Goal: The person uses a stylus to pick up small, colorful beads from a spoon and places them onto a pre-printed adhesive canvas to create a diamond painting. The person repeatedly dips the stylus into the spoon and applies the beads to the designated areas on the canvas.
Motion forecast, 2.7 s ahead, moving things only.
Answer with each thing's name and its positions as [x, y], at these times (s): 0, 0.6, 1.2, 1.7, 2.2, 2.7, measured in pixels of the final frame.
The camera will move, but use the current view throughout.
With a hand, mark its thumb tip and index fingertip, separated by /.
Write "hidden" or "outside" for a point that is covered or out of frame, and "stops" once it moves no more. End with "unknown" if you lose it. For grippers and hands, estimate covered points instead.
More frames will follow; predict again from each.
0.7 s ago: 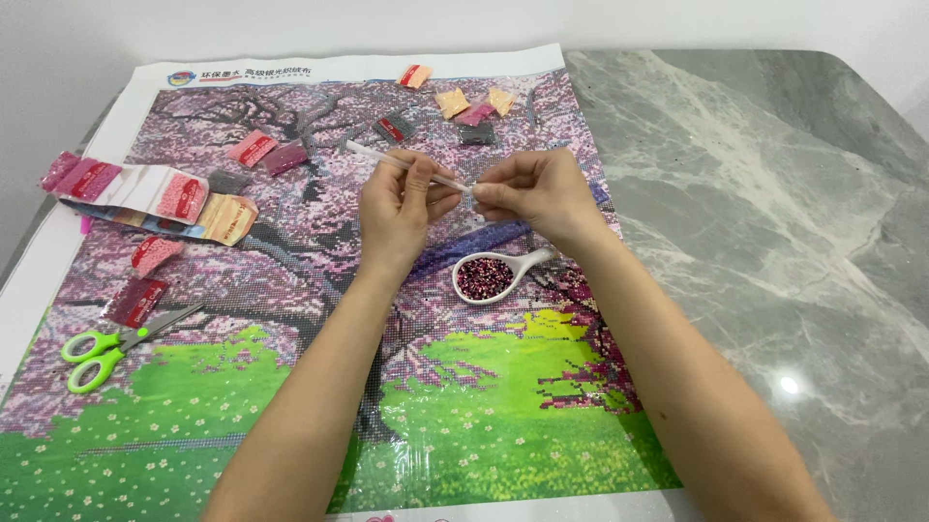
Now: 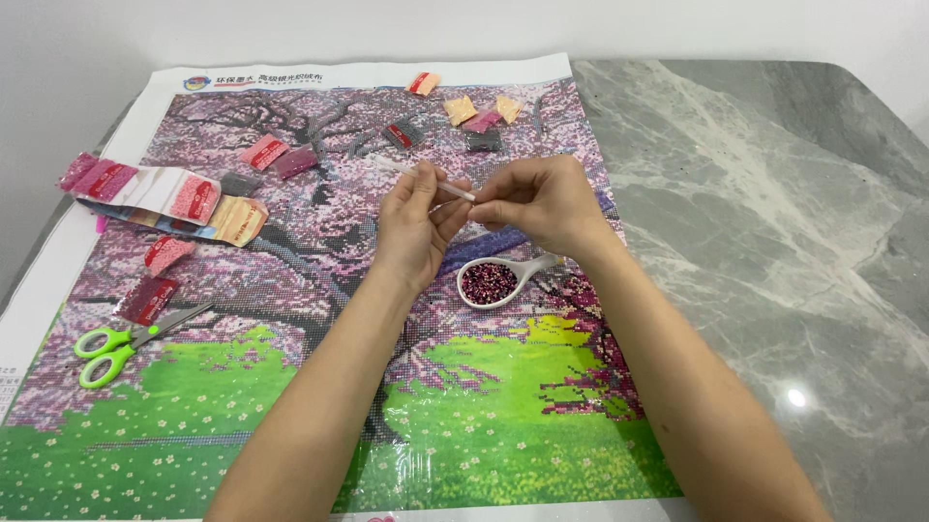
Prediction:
white stylus pen: [430, 180] [436, 189] [414, 185] [420, 172] [476, 167] [445, 139]
white spoon with beads: [501, 280] [501, 280] [501, 280] [500, 275] [510, 294] [495, 317]
left hand: [420, 165]/[439, 178] [423, 167]/[441, 183] [401, 164]/[425, 178] [406, 161]/[430, 164] [459, 156]/[498, 116] [427, 126]/[457, 92]
right hand: [473, 215]/[474, 198] [471, 224]/[469, 210] [496, 224]/[484, 207] [518, 284]/[519, 252] [537, 306]/[527, 284] [522, 336]/[513, 305]

